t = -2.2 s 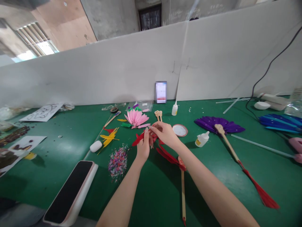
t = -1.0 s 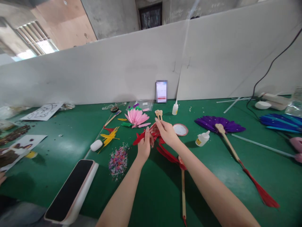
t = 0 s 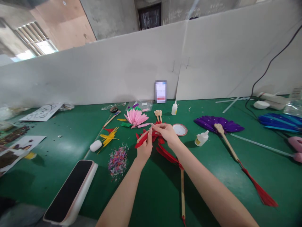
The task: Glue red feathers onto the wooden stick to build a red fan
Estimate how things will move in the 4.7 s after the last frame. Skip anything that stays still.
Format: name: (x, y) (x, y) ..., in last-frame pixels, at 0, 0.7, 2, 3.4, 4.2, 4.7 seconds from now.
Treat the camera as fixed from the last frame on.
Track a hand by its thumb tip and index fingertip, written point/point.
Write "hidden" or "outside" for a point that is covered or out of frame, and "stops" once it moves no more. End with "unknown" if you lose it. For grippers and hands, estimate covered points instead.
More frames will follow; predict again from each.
red feather: (142, 141) (140, 140) (138, 139) hidden (132, 148) (132, 148)
left hand: (151, 133)/(154, 135) (149, 131)/(153, 146) unknown
right hand: (151, 124)/(152, 129) (152, 124)/(155, 129) (154, 122)/(154, 125) (140, 146)/(135, 146) (145, 130)/(143, 127) (145, 128)/(144, 128)

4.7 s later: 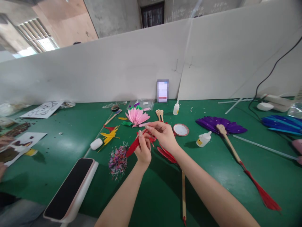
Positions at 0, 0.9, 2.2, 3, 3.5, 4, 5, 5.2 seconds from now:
right hand: (147, 127)/(146, 127) (147, 126)/(146, 127) (148, 126)/(146, 127) (148, 126)/(147, 127) (147, 126)/(147, 126) (151, 122)/(147, 126) (154, 123)/(153, 122) (140, 138)/(140, 137)

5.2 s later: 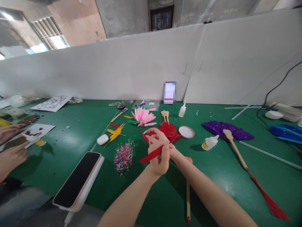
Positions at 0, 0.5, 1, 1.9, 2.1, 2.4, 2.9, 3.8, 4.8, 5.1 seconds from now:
red feather: (146, 141) (151, 141) (171, 136) (177, 143) (177, 142) (176, 141) (176, 142) (177, 142) (179, 139) (183, 131)
right hand: (147, 136)/(147, 135) (166, 120)/(159, 120) (180, 151)/(182, 163) (183, 154)/(185, 167) (183, 155)/(185, 167) (183, 154)/(185, 167) (182, 155)/(185, 168) (183, 154)/(185, 168) (187, 153)/(188, 167) (195, 144)/(194, 158)

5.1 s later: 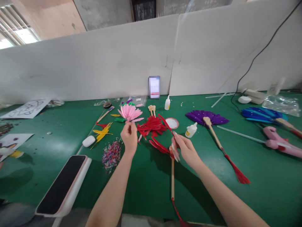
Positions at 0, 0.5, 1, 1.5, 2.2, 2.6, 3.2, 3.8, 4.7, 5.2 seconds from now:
red feather: (165, 123) (166, 142) (168, 144) (165, 145) (161, 142) (161, 142) (162, 142) (158, 144) stops
red feather: (134, 133) (134, 133) (134, 133) (134, 133) (134, 133) (134, 133) (134, 133) (134, 133) (136, 124) (137, 118)
left hand: (133, 123)/(135, 130) (161, 133)/(161, 134) (165, 138)/(160, 134) (166, 140)/(160, 136) (160, 136)/(158, 134) (159, 137)/(160, 134) (157, 136)/(160, 135) (152, 130)/(153, 127) (146, 132)/(146, 127) (144, 124)/(147, 124)
right hand: (175, 134)/(175, 147) (173, 142)/(179, 158) (172, 145)/(183, 156) (167, 147)/(180, 157) (168, 148)/(179, 155) (165, 152)/(179, 156) (166, 152)/(179, 159) (168, 149)/(179, 158) (166, 147)/(177, 160) (172, 135)/(175, 145)

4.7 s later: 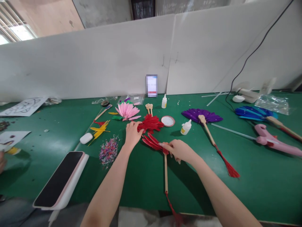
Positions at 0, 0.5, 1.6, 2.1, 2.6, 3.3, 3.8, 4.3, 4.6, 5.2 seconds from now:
red feather: (132, 121) (134, 115) (165, 125) (162, 135) stops
red feather: hidden hidden hidden (135, 126) (143, 122) (154, 128) (154, 126) (156, 128) stops
left hand: (143, 129)/(142, 124) (141, 121)/(143, 121) (137, 121)/(139, 127) (140, 128)/(133, 119) (149, 123)/(145, 122) (158, 129)/(156, 130) (159, 130)/(160, 132) (162, 133)/(161, 135) stops
right hand: (161, 143)/(172, 156) (167, 131)/(169, 141) (165, 133)/(168, 142) (168, 134)/(170, 135) (160, 140)/(157, 135) (159, 143)/(157, 148) (158, 146)/(155, 144) stops

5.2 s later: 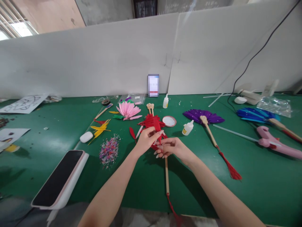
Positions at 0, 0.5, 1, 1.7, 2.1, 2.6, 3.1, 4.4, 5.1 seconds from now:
left hand: (163, 133)/(161, 136) (162, 132)/(160, 136) (161, 130)/(159, 133) (162, 130)/(160, 136) (164, 134)/(161, 138) (163, 134)/(159, 138) (164, 134)/(155, 139) (160, 129)/(159, 135) (162, 131)/(161, 137)
right hand: (159, 148)/(156, 145) (160, 151)/(155, 144) (159, 144)/(156, 145) (160, 148)/(154, 147) (161, 147)/(157, 150) (160, 154)/(154, 149) (160, 142)/(159, 147) (165, 137)/(162, 139) (163, 139)/(163, 143)

